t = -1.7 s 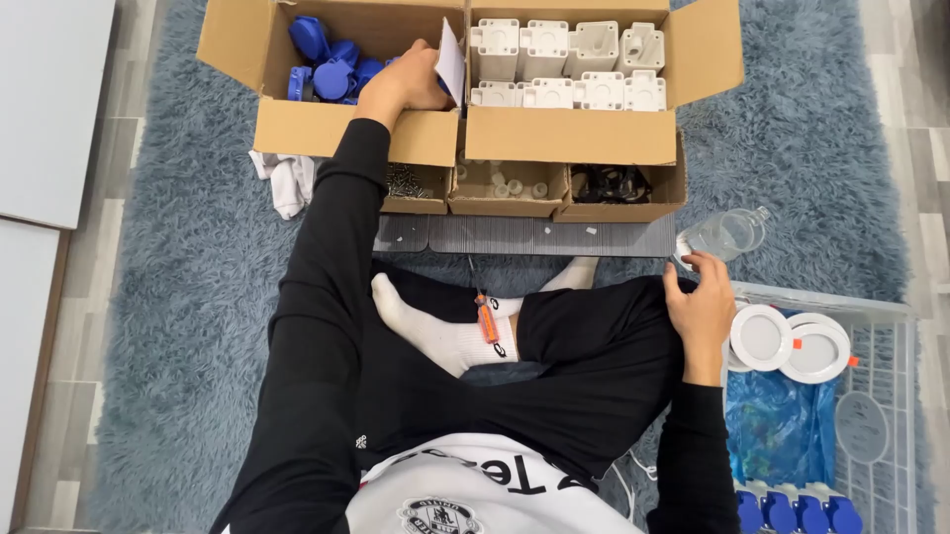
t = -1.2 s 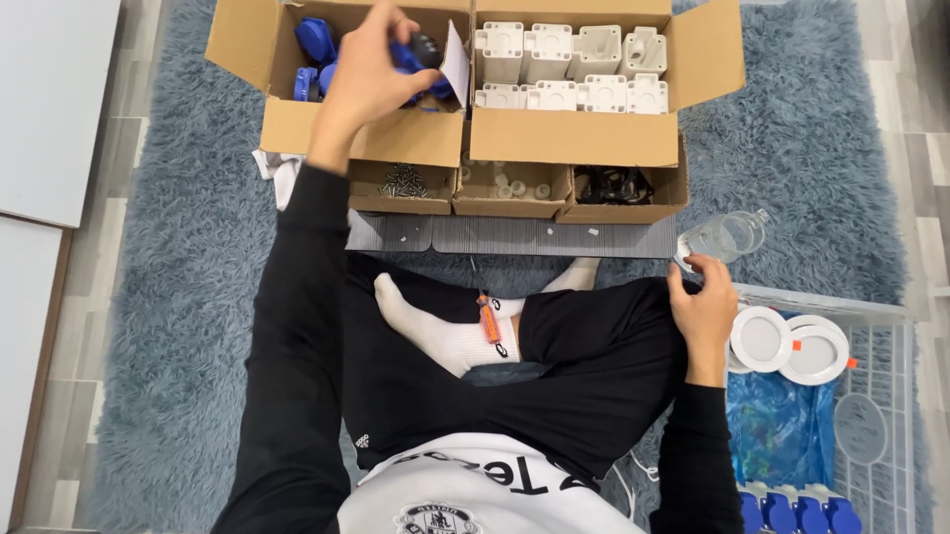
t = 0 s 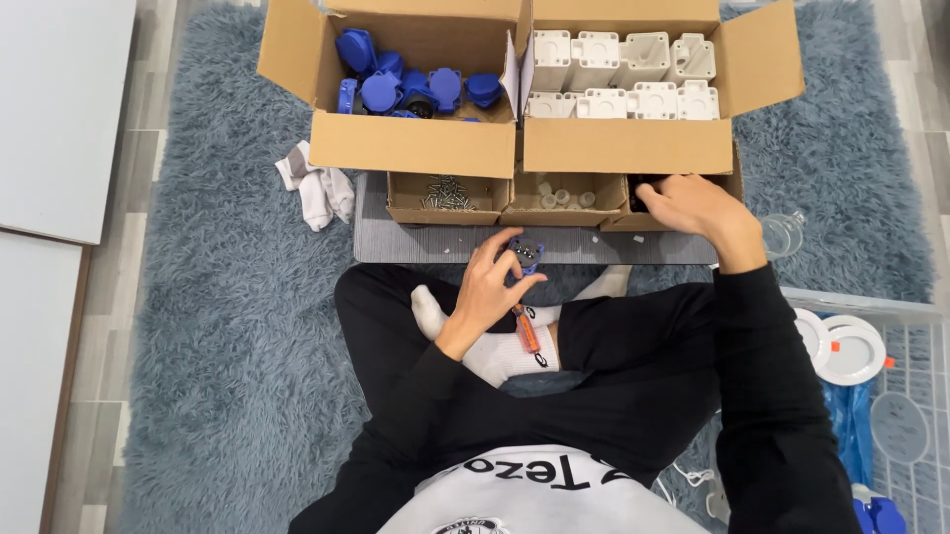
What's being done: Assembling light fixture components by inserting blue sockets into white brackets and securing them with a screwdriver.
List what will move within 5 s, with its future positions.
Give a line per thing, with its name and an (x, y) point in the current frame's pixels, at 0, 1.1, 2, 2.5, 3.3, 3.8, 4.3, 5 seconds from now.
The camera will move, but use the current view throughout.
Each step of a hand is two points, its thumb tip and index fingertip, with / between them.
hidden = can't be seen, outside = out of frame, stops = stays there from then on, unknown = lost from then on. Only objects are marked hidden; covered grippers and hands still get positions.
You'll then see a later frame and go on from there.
blue socket with black core: (524, 258) (535, 247) (540, 241) (540, 241) (544, 257) stops
thin black gasket: hidden (678, 193) (566, 290) (552, 302) (554, 254) stops
left hand: (546, 275)/(512, 275) (537, 268)/(532, 264) (554, 308)/(561, 296) (532, 297)/(540, 302) (531, 261)/(537, 262) (532, 257)/(538, 259) (531, 260)/(538, 261) (527, 280)/(533, 275)
right hand: (641, 188)/(659, 210) (699, 191)/(682, 188) (577, 285)/(576, 276) (567, 299)/(564, 290) (563, 262)/(563, 262) (561, 262)/(559, 261) (560, 263)/(558, 259) (566, 276)/(561, 273)

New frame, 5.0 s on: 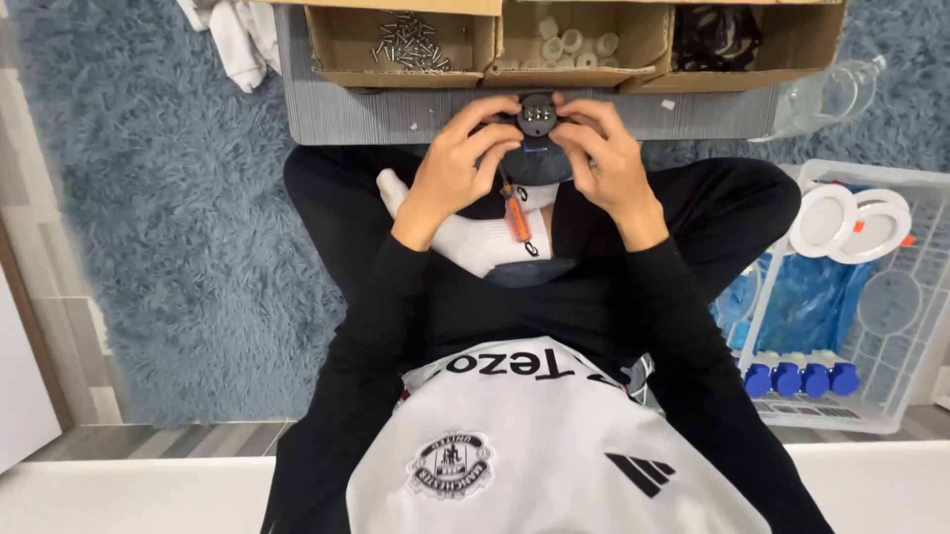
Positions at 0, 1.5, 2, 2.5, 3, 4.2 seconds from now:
blue socket with black core: (536, 120) (539, 157) (526, 185) (518, 202) (497, 194) (494, 181)
thin black gasket: (549, 119) (555, 160) (539, 183) (529, 205) (512, 196) hidden
left hand: (509, 147)/(517, 140) (541, 184)/(518, 137) (531, 209)/(517, 160) (498, 197)/(502, 188) (490, 219)/(494, 155) (497, 213)/(500, 157)
right hand: (561, 138)/(554, 134) (568, 138)/(561, 126) (548, 166)/(549, 158) (538, 187)/(536, 177) (519, 177)/(517, 163) outside

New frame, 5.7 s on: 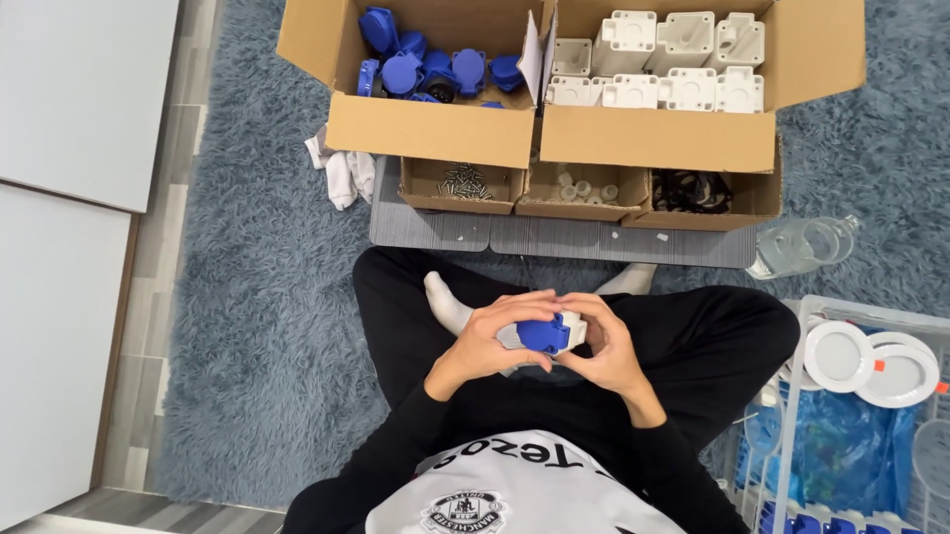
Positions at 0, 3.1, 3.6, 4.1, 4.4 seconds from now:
blue socket with black core: (540, 334) (500, 313) (489, 312) (484, 303) (484, 303)
white plastic bracket housing: (570, 331) (507, 294) (495, 294) stops
left hand: (555, 368)/(555, 317) (516, 312)/(504, 281) (501, 316)/(489, 280) (496, 299)/(489, 271) (495, 300)/(489, 271)

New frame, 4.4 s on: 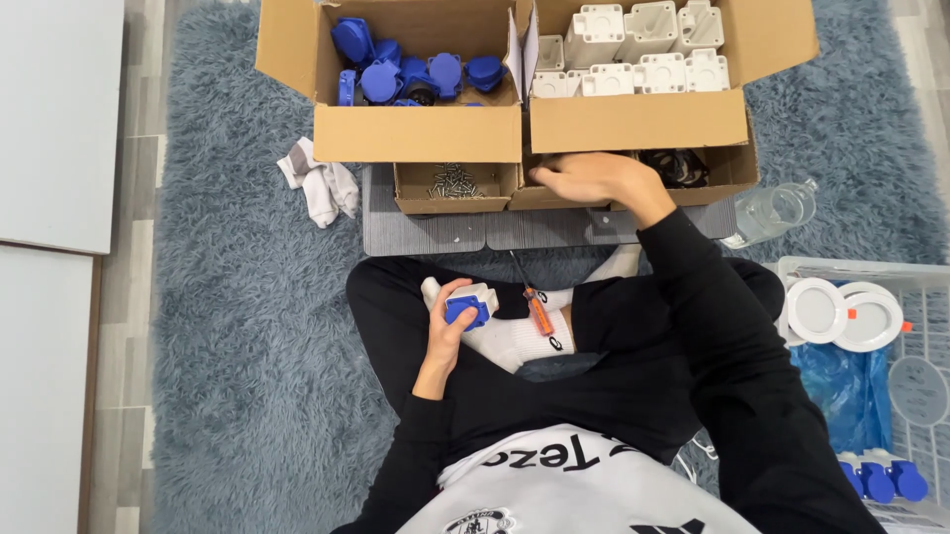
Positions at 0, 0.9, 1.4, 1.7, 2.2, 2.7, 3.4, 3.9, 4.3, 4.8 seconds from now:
blue socket with black core: (466, 311) (472, 314) (492, 322) (492, 321) (505, 324) (536, 332) (552, 342) (528, 255) (550, 236) (548, 223)
white plastic bracket housing: (475, 295) (481, 297) (500, 304) (500, 301) (506, 302) (530, 305) (545, 316) (525, 276) (529, 253) (532, 237)
small translucent plug: hidden (553, 280) (529, 312) (528, 311) (537, 308) hidden hidden hidden hidden hidden
orange-handled screwdriver: (539, 313) (539, 313) (539, 313) (539, 313) (539, 313) hidden hidden (557, 320) (557, 323) (565, 306)
left hand: (477, 307)/(467, 279) (483, 309)/(476, 283) (508, 322)/(496, 288) (509, 321)/(496, 287) (524, 328)/(505, 289) (560, 342)/(525, 285) (572, 355)/(545, 291) (554, 278)/(528, 234) (574, 266)/(545, 214) (551, 268)/(513, 220)
right hand: (532, 174)/(545, 179) (554, 287)/(545, 269) (529, 319)/(528, 308) (534, 320)/(527, 311) (539, 315)/(536, 308) (554, 300)/(549, 304) (557, 289)/(549, 328) (543, 336)/(517, 329) (540, 329)/(521, 329) (538, 320)/(530, 305)

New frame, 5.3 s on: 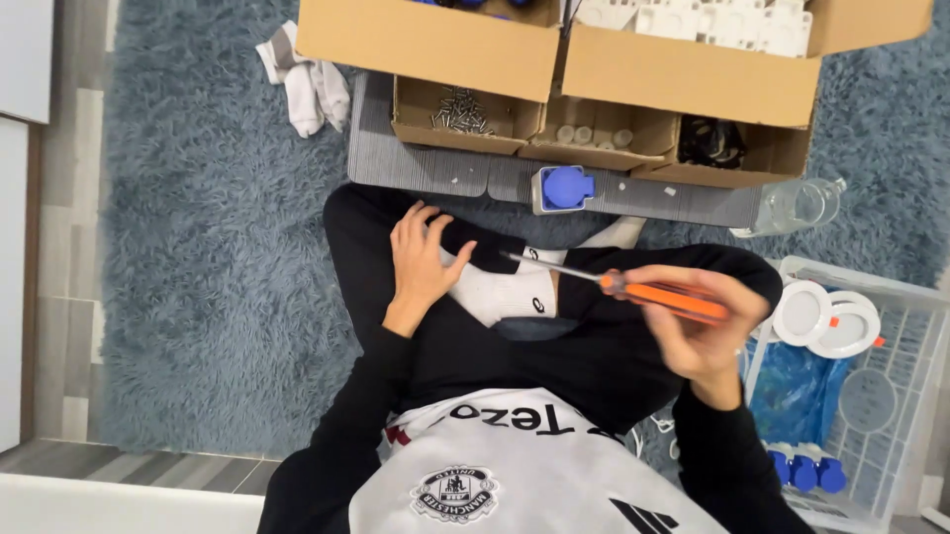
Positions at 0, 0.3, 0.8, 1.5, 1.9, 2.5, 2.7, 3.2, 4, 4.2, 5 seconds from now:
blue socket with black core: (566, 187) (566, 187) (566, 187) (566, 187) (566, 187) (566, 187) (566, 187) (566, 187) (573, 202) (582, 198) (580, 198)
white plastic bracket housing: (542, 197) (542, 197) (542, 197) (542, 197) (542, 197) (542, 197) (542, 197) (542, 197) (556, 221) (561, 214) (561, 213)
orange-handled screwdriver: (653, 294) (666, 226) (519, 134) (692, 213) (733, 303) (800, 337) (814, 341) (826, 327) (768, 138) (757, 134) (767, 162)
small metal screw: hidden hidden hidden (490, 118) (458, 235) (475, 259) (483, 265) (501, 273) (606, 187) stops
left hand: (473, 244)/(451, 224) (473, 247)/(461, 230) (476, 246)/(464, 235) (467, 245)/(457, 224) (466, 250)/(455, 203) (468, 260)/(472, 252) (478, 268)/(480, 258) (498, 276)/(500, 268) (577, 231)/(571, 192) (579, 226)/(577, 188) (576, 228)/(578, 189)
right hand: (640, 302)/(674, 280) (687, 239)/(742, 240) (544, 143)/(551, 107) (676, 198)/(722, 178) (692, 275)/(725, 249) (675, 281)/(701, 257) (679, 286)/(704, 260) (671, 281)/(722, 231) (756, 126)/(851, 92) (732, 122)/(816, 73) (632, 125)/(737, 60)

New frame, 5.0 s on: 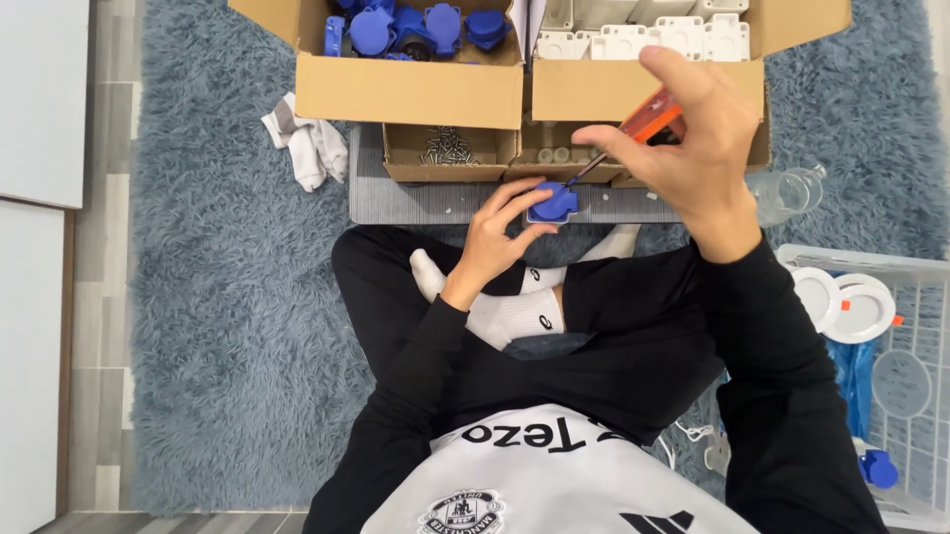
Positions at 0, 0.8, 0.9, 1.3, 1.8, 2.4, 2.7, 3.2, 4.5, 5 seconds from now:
orange-handled screwdriver: (650, 119) (641, 120) (639, 119) (635, 123) (629, 123) (638, 123) (635, 122) (625, 143) (616, 155) (616, 145)
right hand: (579, 125)/(650, 55) (585, 113)/(638, 62) (589, 102)/(643, 62) (632, 157)/(621, 63) (574, 112)/(618, 62) (608, 148)/(619, 66) (578, 126)/(617, 67) (643, 166)/(605, 100) (632, 176)/(598, 121) (597, 161)/(602, 103)

